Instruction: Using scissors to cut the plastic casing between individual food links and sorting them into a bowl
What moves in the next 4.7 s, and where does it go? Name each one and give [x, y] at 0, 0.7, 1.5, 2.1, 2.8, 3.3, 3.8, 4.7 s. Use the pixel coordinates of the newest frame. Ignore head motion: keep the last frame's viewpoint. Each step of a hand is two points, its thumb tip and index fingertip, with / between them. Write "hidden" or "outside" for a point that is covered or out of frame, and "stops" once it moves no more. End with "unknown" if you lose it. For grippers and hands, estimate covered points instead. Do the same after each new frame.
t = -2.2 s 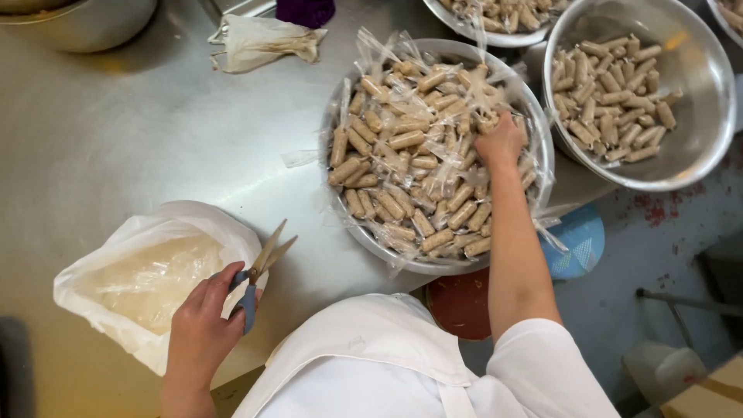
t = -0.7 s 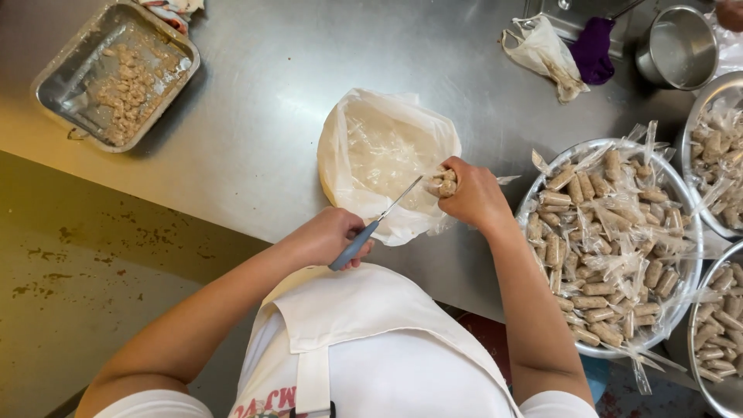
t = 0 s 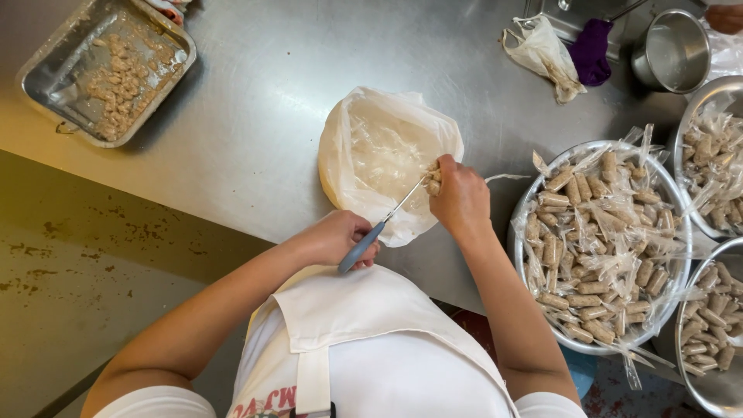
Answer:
blue-handled scissors: [382, 224] [375, 229] [361, 190] [420, 231] [413, 229] [412, 235] [406, 232] [404, 231]
bunch of sausage links: [434, 180] [427, 189] [533, 145] [494, 155] [488, 158] [481, 166] [478, 170] [475, 177]
left hand: [378, 254]/[377, 252] [371, 260]/[364, 258] [369, 216]/[373, 219] [419, 263]/[414, 269] [409, 257]/[405, 265] [415, 264]/[411, 275] [409, 259]/[406, 270] [407, 262]/[403, 274]
right hand: [441, 195]/[441, 171] [435, 203]/[436, 182] [539, 134]/[534, 119] [493, 145]/[496, 129] [485, 151]/[491, 134] [477, 159]/[485, 146] [478, 162]/[481, 150] [482, 169]/[479, 159]

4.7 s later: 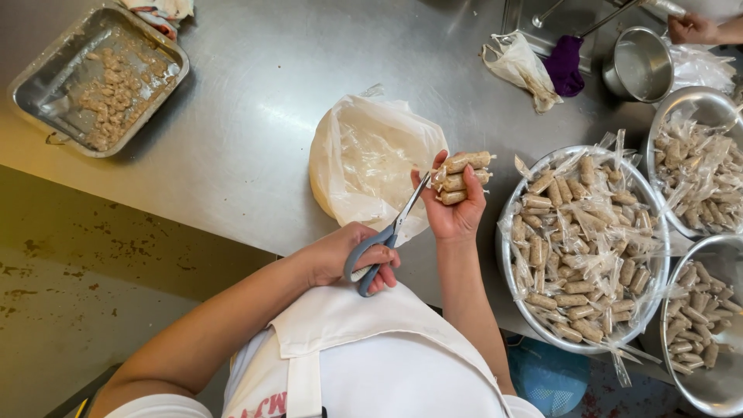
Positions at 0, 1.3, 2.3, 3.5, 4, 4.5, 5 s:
blue-handled scissors: [395, 226] [371, 196] [444, 212] [461, 231] [435, 228] [394, 232] [373, 229]
bunch of sausage links: [461, 176] outside hidden hidden hidden hidden hidden
bunch of sausage links: hidden hidden [592, 264] [623, 301] [665, 287] [469, 189] [436, 193]
left hand: [398, 256]/[394, 268] [372, 214]/[376, 226] [451, 230]/[441, 239] [467, 254]/[458, 256] [424, 260]/[432, 246] [393, 269]/[377, 252] [372, 260]/[360, 259]
right hand: [467, 168]/[464, 159] outside [581, 261]/[598, 254] [606, 288]/[628, 298] [679, 298]/[687, 271] [443, 207]/[457, 181] [436, 209]/[438, 187]

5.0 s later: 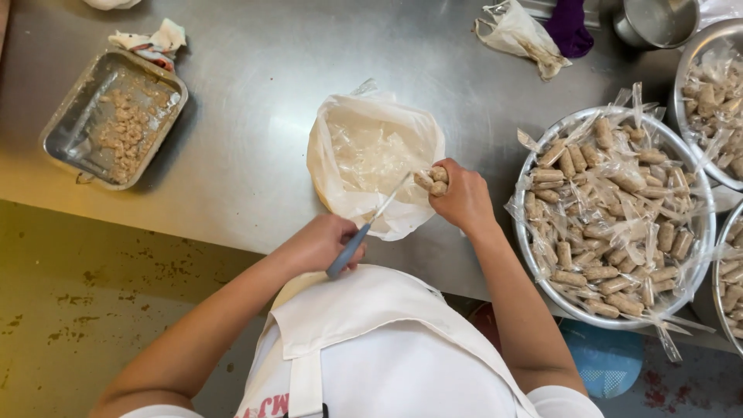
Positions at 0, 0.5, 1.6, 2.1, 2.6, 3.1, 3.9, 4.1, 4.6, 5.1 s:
blue-handled scissors: [368, 224] [373, 223] [371, 216] [361, 223] [404, 232] [406, 228] [396, 218] [390, 219] [396, 216] [383, 213]
bunch of sausage links: [433, 180] [422, 174] [416, 181] [409, 192] [483, 133] [480, 141] [465, 151] [464, 151] [449, 158] [455, 158]
left hand: [370, 255]/[360, 255] [372, 255]/[366, 257] [370, 245]/[369, 255] [363, 253]/[356, 255] [402, 266]/[404, 276] [409, 260]/[406, 270] [402, 250]/[396, 259] [393, 248]/[389, 257] [397, 244]/[394, 256] [388, 236]/[386, 248]
right hand: [435, 197]/[434, 174] [430, 180]/[432, 163] [417, 167]/[413, 163] [412, 178]/[407, 178] [475, 128]/[481, 111] [479, 133]/[481, 119] [461, 142]/[463, 130] [457, 144]/[462, 131] [438, 150]/[454, 139] [450, 145]/[454, 141]

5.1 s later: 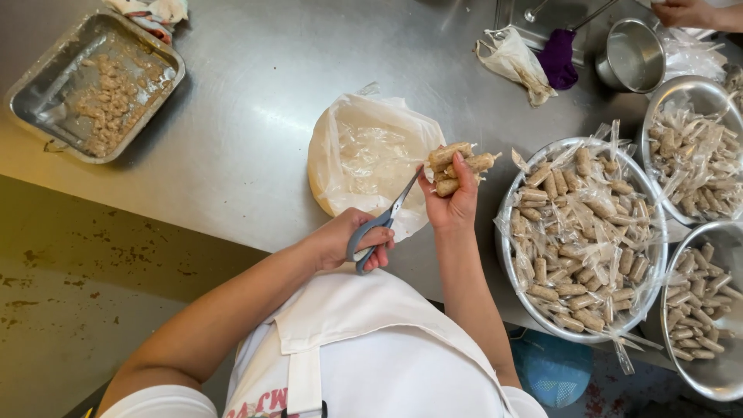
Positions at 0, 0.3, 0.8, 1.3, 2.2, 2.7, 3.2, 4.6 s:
blue-handled scissors: [390, 214] [393, 213] [360, 200] [292, 123] [371, 165] [392, 131] [347, 148] [409, 166]
bunch of sausage links: [459, 167] [458, 172] [697, 252] hidden hidden hidden hidden hidden
left hand: [394, 236]/[391, 248] [398, 242]/[393, 253] [363, 218]/[366, 230] [311, 158]/[294, 126] [356, 189]/[358, 171] [374, 156]/[382, 134] [328, 181]/[346, 152] [401, 195]/[406, 168]
right hand: [456, 154]/[458, 151] [453, 161]/[460, 157] [741, 262]/[733, 251] [421, 181]/[419, 168] [408, 180]/[412, 159] [385, 187]/[383, 161] [423, 149]/[414, 141] [573, 287]/[593, 278]

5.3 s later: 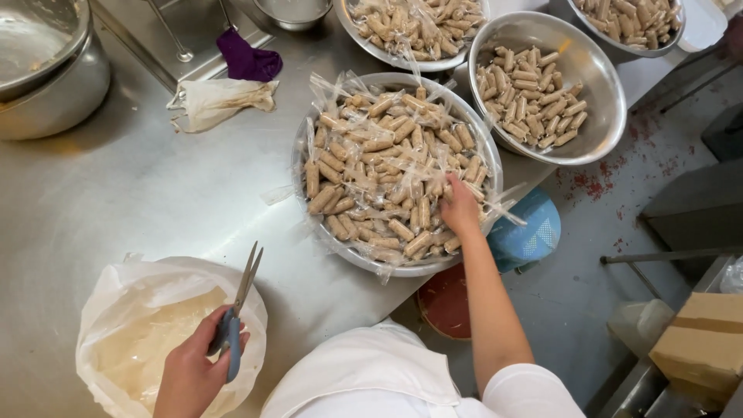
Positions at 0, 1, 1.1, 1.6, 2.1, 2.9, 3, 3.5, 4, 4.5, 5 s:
blue-handled scissors: [234, 311] [257, 293] [261, 286] [253, 292] [212, 327] [209, 391] [208, 401] [206, 410] outside outside outside
bunch of sausage links: [448, 189] [418, 117] [407, 134] [435, 88] [423, 97] [213, 308] [212, 309] [213, 322] [215, 320] [211, 331] [153, 301]
left hand: [243, 340]/[232, 311] [264, 320]/[251, 292] [267, 316]/[256, 287] [260, 325]/[246, 295] [247, 348]/[223, 332] outside outside outside outside outside outside
right hand: [443, 200]/[446, 176] [423, 131]/[418, 111] [411, 145]/[402, 129] [429, 112]/[429, 102] [410, 107]/[418, 101] [231, 323]/[218, 300] [233, 322]/[218, 304] [236, 331]/[219, 315] [235, 322]/[221, 310] [234, 332]/[218, 322] [141, 307]/[129, 287]

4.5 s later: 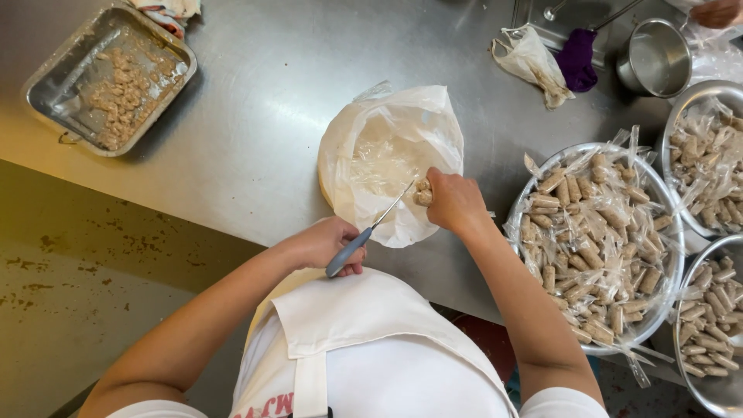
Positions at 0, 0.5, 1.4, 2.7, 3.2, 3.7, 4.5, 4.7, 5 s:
blue-handled scissors: [371, 228] [408, 234] [409, 220] [397, 215] [367, 170] [376, 93] [388, 65] [389, 64] [365, 87]
bunch of sausage links: [424, 192] [489, 146] [473, 161] [468, 178] outside hidden hidden hidden hidden
white plastic bag: [391, 165] [391, 165] [391, 165] [391, 165] [391, 165] [390, 176] [389, 161] [394, 153] [397, 150]
left hand: [364, 258]/[366, 259] [409, 265]/[406, 278] [412, 243]/[409, 257] [402, 232]/[399, 248] [370, 196]/[370, 206] [377, 129]/[367, 86] [395, 101]/[383, 61] [396, 102]/[385, 54] [377, 125]/[364, 78]
right hand: [437, 210]/[432, 192] [480, 141]/[490, 122] [473, 156]/[477, 142] [467, 170]/[470, 159] outside [433, 119]/[431, 115] [376, 172]/[373, 148] [395, 156]/[404, 162] [457, 174]/[456, 165]

